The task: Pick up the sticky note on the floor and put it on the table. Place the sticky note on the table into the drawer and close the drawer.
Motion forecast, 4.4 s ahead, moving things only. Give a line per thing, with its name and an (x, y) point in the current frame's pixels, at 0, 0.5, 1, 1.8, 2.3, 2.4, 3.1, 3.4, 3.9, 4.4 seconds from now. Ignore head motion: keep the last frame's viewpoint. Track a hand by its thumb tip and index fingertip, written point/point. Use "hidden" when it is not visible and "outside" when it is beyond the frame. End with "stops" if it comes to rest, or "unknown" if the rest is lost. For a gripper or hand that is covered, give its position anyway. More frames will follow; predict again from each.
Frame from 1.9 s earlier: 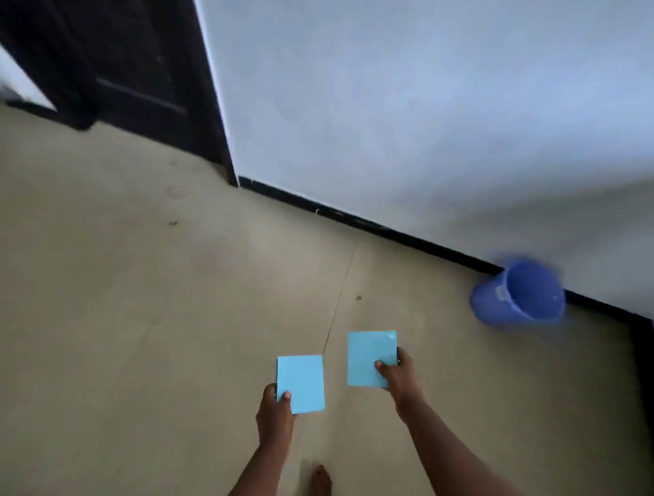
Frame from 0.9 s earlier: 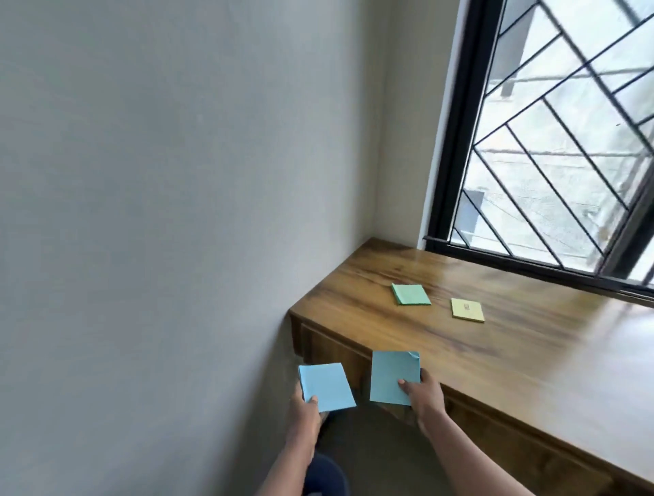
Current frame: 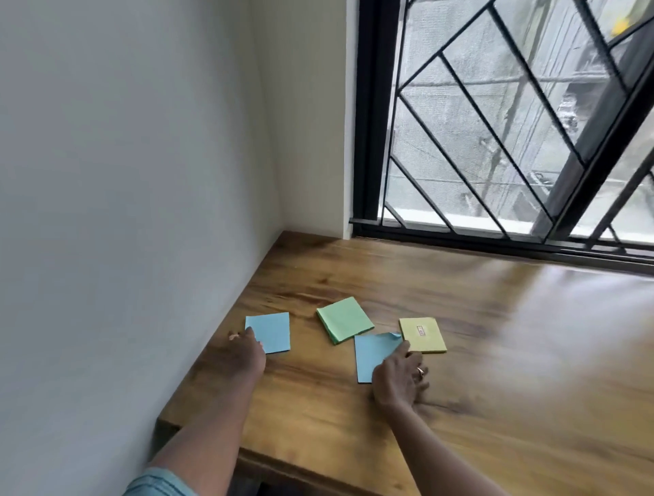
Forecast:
left hand: (254, 337)/(242, 323) (247, 418)/(225, 399) outside outside outside outside outside outside outside outside
right hand: (394, 367)/(408, 347) (420, 448)/(426, 426) outside unknown

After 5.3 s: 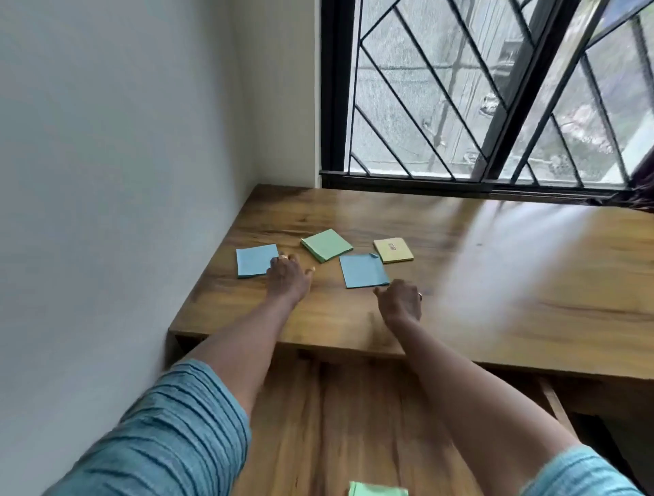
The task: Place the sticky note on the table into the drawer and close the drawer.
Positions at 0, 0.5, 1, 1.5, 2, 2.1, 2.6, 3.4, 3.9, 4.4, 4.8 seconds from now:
blue sticky note pad with curled corner: (364, 270) (362, 272) (360, 297) (378, 327) (330, 464) (325, 483) outside outside outside stops
green sticky note pad: (326, 244) (331, 244) (334, 265) (313, 294) (245, 468) (241, 480) (238, 480) (229, 485) stops
yellow sticky note pad: (393, 250) (393, 250) (393, 250) (393, 250) (393, 250) (393, 250) (393, 250) (393, 250) (393, 250) (391, 249) (385, 262)
left hand: (313, 267)/(293, 258) (332, 255)/(305, 237) (327, 275)/(294, 236) (306, 303)/(281, 285) (224, 485)/(215, 450) outside/(209, 457) outside/(227, 469) outside/(216, 465) (245, 309)/(225, 296) (272, 263)/(242, 257) (270, 262)/(239, 264)
right hand: (377, 287)/(388, 290) (360, 279)/(395, 276) (359, 305)/(392, 295) (407, 338)/(402, 332) (352, 486)/(357, 471) outside/(352, 490) outside outside (381, 324)/(381, 317) (375, 260)/(395, 250) (374, 272)/(396, 259)

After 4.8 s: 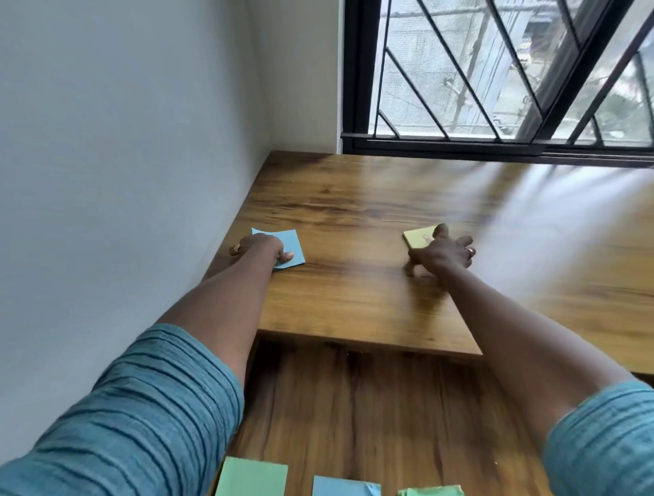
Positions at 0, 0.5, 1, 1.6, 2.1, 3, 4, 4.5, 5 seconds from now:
light blue sticky note pad: (283, 248) (283, 283) (279, 425) (281, 412) (279, 425) outside outside hidden hidden
yellow sticky note pad: (424, 240) (461, 311) (433, 451) (363, 438) (359, 454) outside outside hidden hidden
wooden desk drawer: (378, 424) (378, 424) (378, 424) (378, 424) (378, 424) (402, 469) (396, 392) (396, 369) (394, 354)
left hand: (290, 241)/(255, 243) (256, 299)/(234, 279) (262, 435)/(240, 397) (252, 415)/(249, 393) (257, 424)/(240, 391) outside outside (324, 385)/(324, 398) (356, 315)/(326, 346)
right hand: (411, 252)/(437, 236) (465, 312)/(477, 306) (441, 446)/(450, 415) (380, 442)/(392, 417) (374, 452)/(389, 421) outside outside (569, 447)/(556, 443) (548, 357)/(542, 354)

